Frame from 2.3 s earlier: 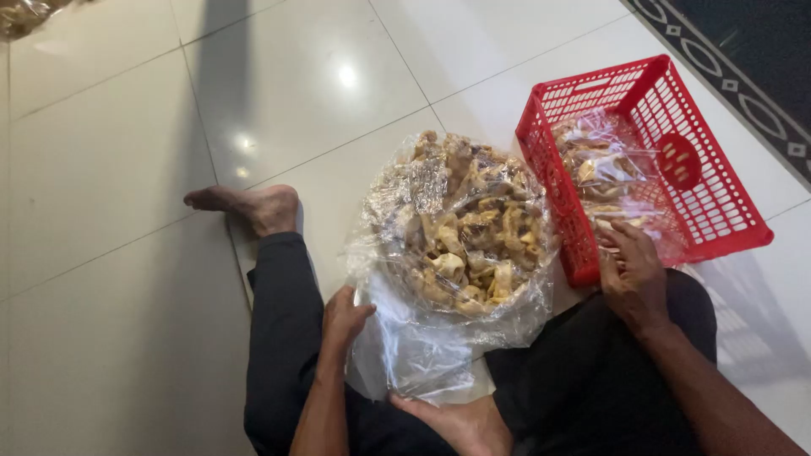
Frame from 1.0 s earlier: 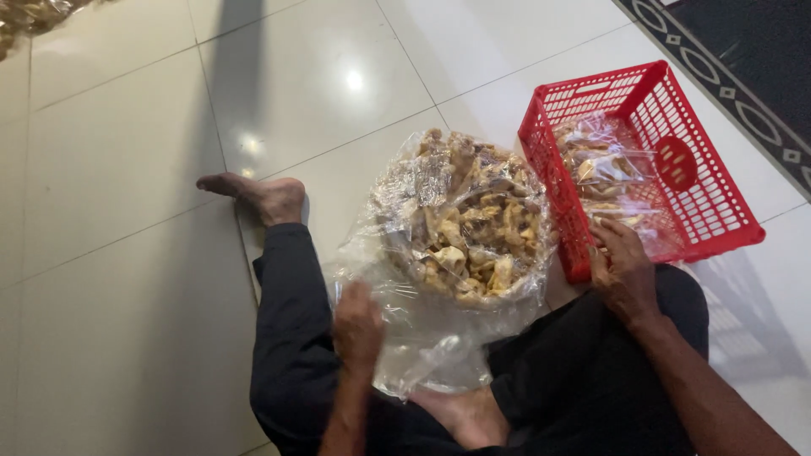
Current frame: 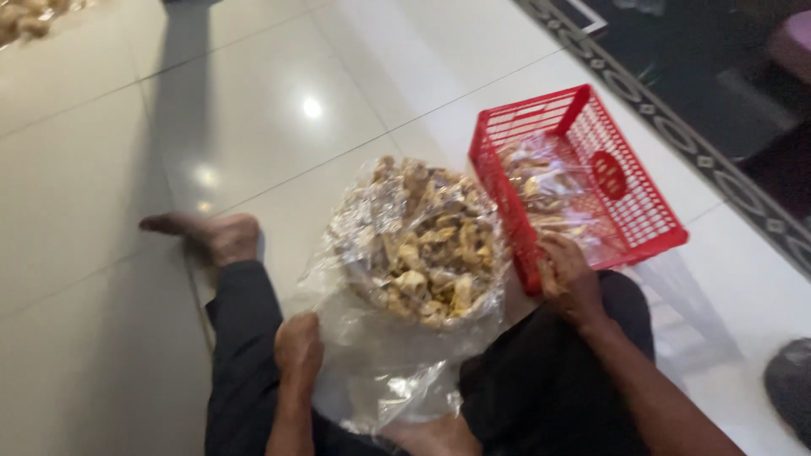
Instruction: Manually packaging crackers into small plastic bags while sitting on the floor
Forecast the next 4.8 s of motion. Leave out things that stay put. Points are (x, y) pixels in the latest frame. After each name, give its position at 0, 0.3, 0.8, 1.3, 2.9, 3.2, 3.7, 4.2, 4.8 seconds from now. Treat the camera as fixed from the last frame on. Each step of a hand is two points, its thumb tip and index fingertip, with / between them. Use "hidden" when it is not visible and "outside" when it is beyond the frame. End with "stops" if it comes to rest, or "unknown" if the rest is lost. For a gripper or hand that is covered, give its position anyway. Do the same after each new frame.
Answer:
small clear plastic bag: (336, 339) (335, 336) (391, 357) (401, 362) hidden hidden (412, 367) (422, 372) (392, 361)
left hand: (311, 334)/(312, 333) (318, 338)/(315, 349) (353, 353)/(359, 346) (376, 366)/(373, 358) (188, 206)/(112, 206) (151, 191)/(111, 207) (216, 207)/(147, 200) (222, 207)/(151, 206) (201, 210)/(122, 207)
right hand: (544, 261)/(538, 242) (548, 257)/(544, 234) (503, 301)/(502, 277) (431, 344)/(432, 354) (425, 372)/(423, 371) (424, 383)/(424, 382) (414, 361)/(410, 374) (421, 364)/(424, 369) (454, 344)/(460, 312)

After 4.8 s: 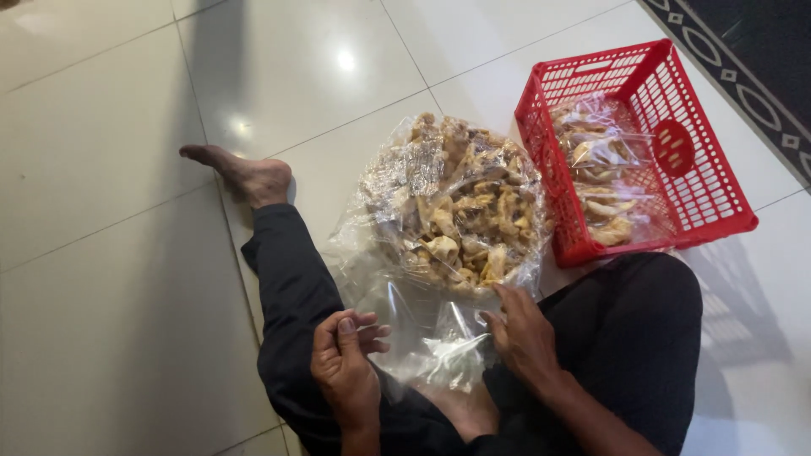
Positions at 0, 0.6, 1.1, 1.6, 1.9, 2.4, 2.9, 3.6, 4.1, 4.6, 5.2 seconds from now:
small clear plastic bag: (418, 327) (420, 339) (446, 343) (455, 358) (457, 357) (424, 338) (457, 355) (483, 373) (470, 361) (484, 323) (486, 330)
left hand: (237, 160)/(162, 152) (243, 158)/(172, 147) (251, 166)/(187, 154) (249, 162)/(192, 150) (254, 164)/(193, 152) (256, 163)/(192, 152) (258, 163)/(199, 151) (426, 337)/(401, 313) (457, 346)/(436, 323) (474, 359)/(480, 352) (474, 367)/(478, 365)
right hand: (484, 316)/(493, 285) (457, 325)/(452, 324) (468, 330)/(459, 301) (472, 332)/(476, 346) (465, 335)/(468, 339) (459, 351)/(455, 339) (470, 341)/(465, 342) (486, 335)/(487, 349) (482, 339)/(487, 338) (498, 376)/(487, 347) (495, 381)/(484, 357)

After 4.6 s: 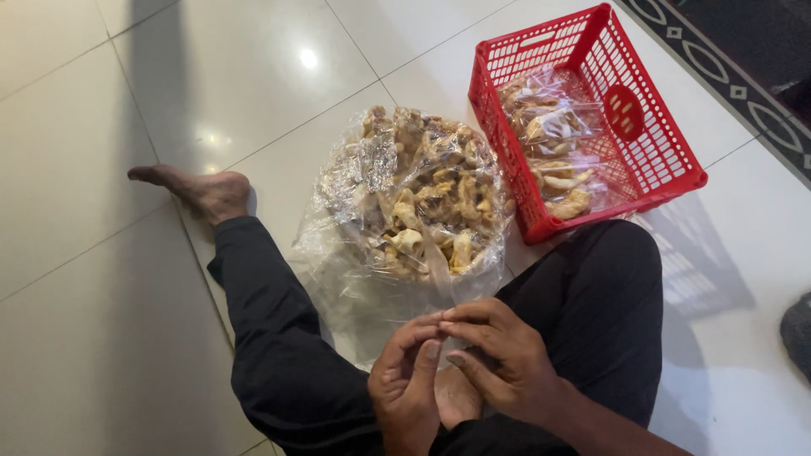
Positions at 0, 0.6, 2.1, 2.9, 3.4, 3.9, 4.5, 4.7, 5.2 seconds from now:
small clear plastic bag: (438, 304) (439, 311) (433, 343) (452, 364) (451, 369) (428, 344) (443, 349) (447, 354) (446, 363)
left hand: (433, 341)/(438, 333) (431, 349)/(435, 346) (388, 355)/(343, 335) (438, 357)/(427, 324) (436, 352)/(427, 320) (391, 315)/(376, 296) (433, 349)/(426, 334) stops
right hand: (455, 355)/(442, 328) (451, 360)/(438, 338) (473, 316)/(472, 327) (452, 323)/(462, 339) (449, 324)/(447, 324) (468, 356)/(445, 344) (458, 324)/(451, 308) (463, 322)/(472, 343) (461, 314)/(479, 338)

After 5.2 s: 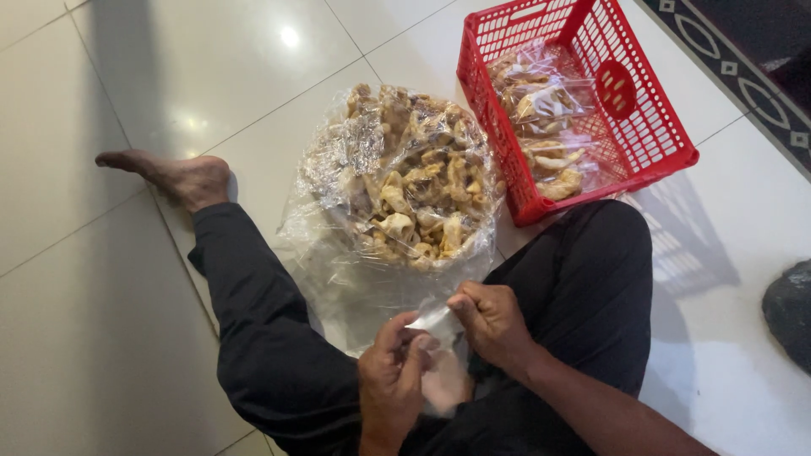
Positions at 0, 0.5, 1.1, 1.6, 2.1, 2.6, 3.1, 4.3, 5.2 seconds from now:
small clear plastic bag: (438, 348) (268, 339) (323, 358) (395, 323) (340, 285) (337, 294) (338, 316) (322, 375) (366, 353)
left hand: (423, 338)/(417, 318) (272, 340)/(266, 330) (310, 365)/(303, 353) (387, 312)/(389, 302) (307, 266)/(322, 258) (318, 268)/(306, 263) (287, 296)/(283, 292) (275, 358)/(276, 338) (312, 341)/(310, 325)
right hand: (454, 299)/(472, 323) (379, 365)/(358, 352) (341, 298)/(325, 281) (394, 305)/(380, 285) (412, 322)/(399, 308) (413, 322)/(405, 311) (418, 299)/(411, 288) (408, 307)/(400, 291) (393, 316)/(395, 316)

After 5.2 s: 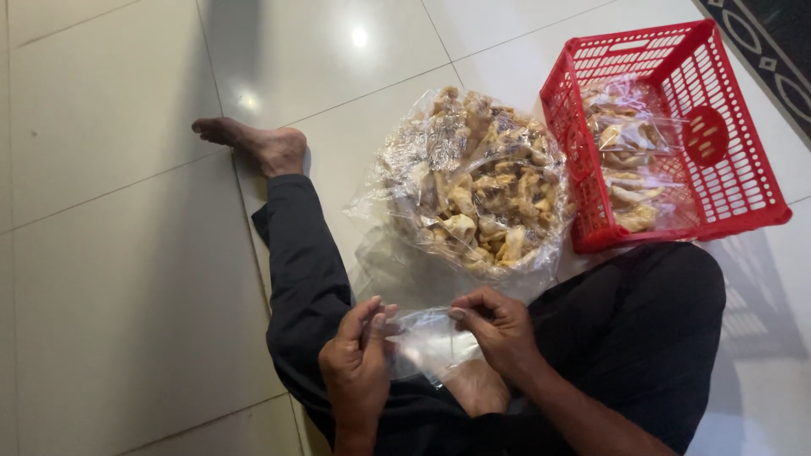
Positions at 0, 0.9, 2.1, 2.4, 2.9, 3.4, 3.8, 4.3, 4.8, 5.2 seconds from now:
small clear plastic bag: (424, 339) (455, 312) (451, 320) (456, 325) (459, 323) (434, 314) (477, 329) (476, 353) (482, 354) (502, 347)
left hand: (381, 316)/(380, 300) (409, 308)/(412, 312) (432, 304)/(446, 317) (447, 320)/(446, 321) (422, 317)/(420, 312) (459, 318)/(461, 325) (468, 328)/(464, 311) (460, 365)/(466, 361) (468, 375)/(474, 362) (468, 365)/(476, 354)
right hand: (452, 311)/(455, 311) (497, 267)/(498, 267) (441, 344)/(446, 292) (468, 287)/(456, 294) (494, 283)/(497, 283) (489, 307)/(487, 269) (498, 306)/(494, 317) (484, 354)/(478, 340) (498, 379)/(494, 358) (525, 364)/(518, 350)

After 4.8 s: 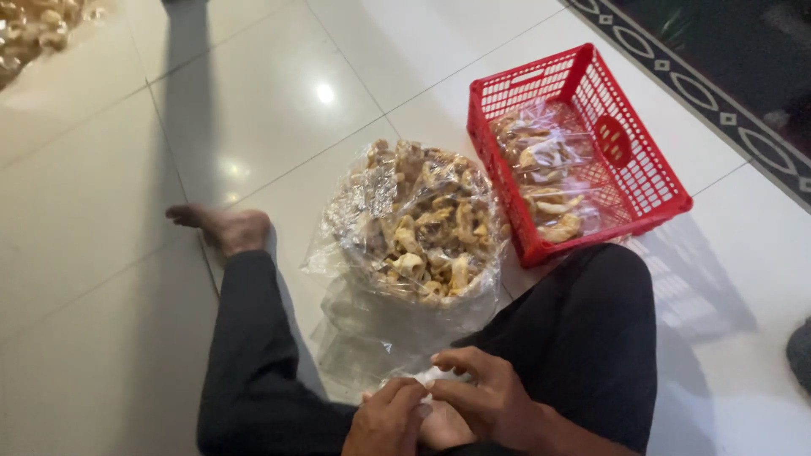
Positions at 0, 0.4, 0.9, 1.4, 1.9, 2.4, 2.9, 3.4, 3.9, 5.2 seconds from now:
small clear plastic bag: (428, 383) (445, 373) (383, 260) (375, 229) (391, 237) (397, 251) (411, 254) (413, 254) (423, 249) (430, 247)
curved yellow cracker: hidden hidden hidden (427, 221) (439, 220) (427, 243) (426, 246) (422, 249) (432, 244) (432, 245)
left hand: (424, 405)/(429, 391) (423, 395)/(428, 383) (385, 269)/(348, 284) (369, 232)/(355, 255) (369, 261)/(391, 253) (390, 261)/(396, 264) (395, 266)/(400, 266) (400, 249)/(402, 259) (413, 254)/(419, 251) (411, 248)/(429, 223)
right hand: (437, 405)/(432, 386) (459, 386)/(452, 374) (417, 242)/(419, 245) (429, 235)/(427, 221) (455, 236)/(452, 215) (444, 244)/(435, 230) (440, 246)/(429, 236) (438, 242)/(436, 239) (435, 244)/(441, 235) (444, 241)/(444, 241)

